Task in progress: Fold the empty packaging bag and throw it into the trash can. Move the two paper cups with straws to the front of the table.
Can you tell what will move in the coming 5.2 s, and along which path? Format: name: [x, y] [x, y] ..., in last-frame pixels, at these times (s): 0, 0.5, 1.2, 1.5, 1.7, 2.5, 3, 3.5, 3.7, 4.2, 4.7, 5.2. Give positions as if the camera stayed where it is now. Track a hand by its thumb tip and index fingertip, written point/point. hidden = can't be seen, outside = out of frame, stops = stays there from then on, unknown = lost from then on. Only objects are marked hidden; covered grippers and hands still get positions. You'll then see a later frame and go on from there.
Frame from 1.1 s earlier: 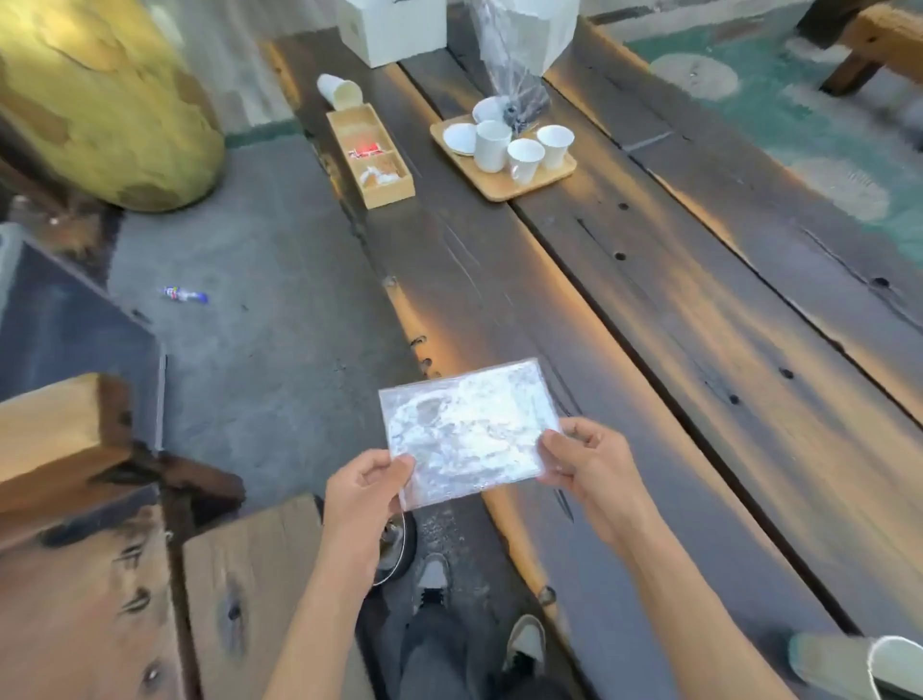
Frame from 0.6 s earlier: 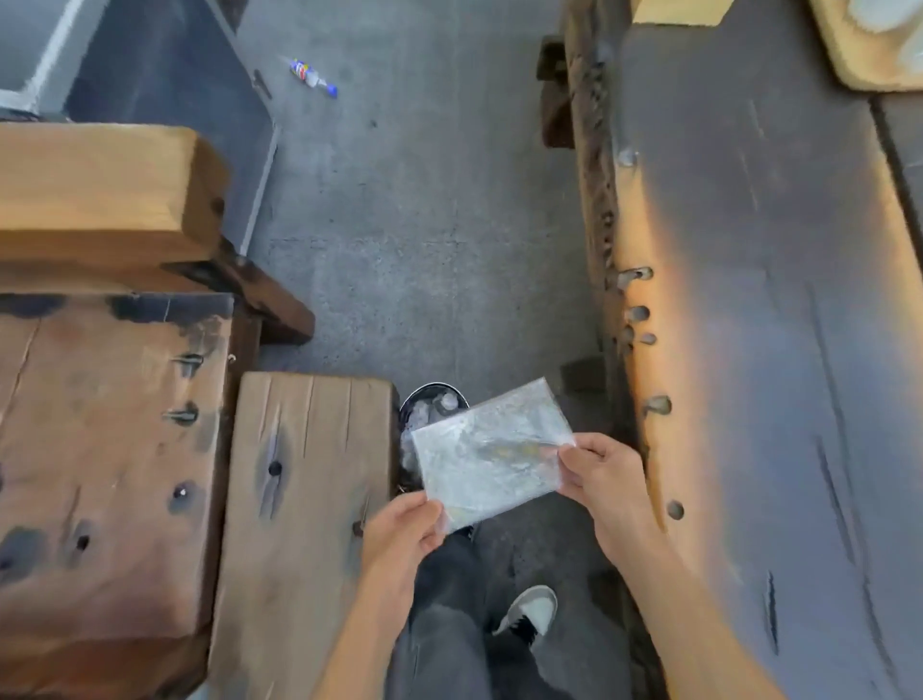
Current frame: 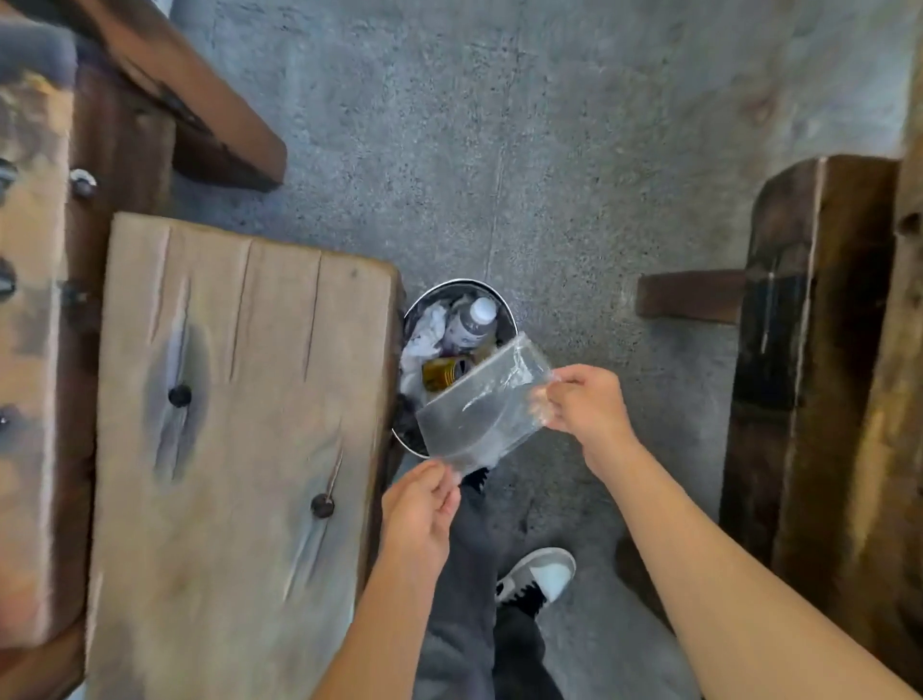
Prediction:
clear plastic packaging bag: [483, 408] [449, 370] [449, 370] hidden hidden hidden hidden hidden hidden hidden hidden hidden
left hand: [449, 474]/[447, 464] [437, 456]/[437, 459] unknown
right hand: [554, 392]/[540, 388] [514, 361]/[513, 347] unknown

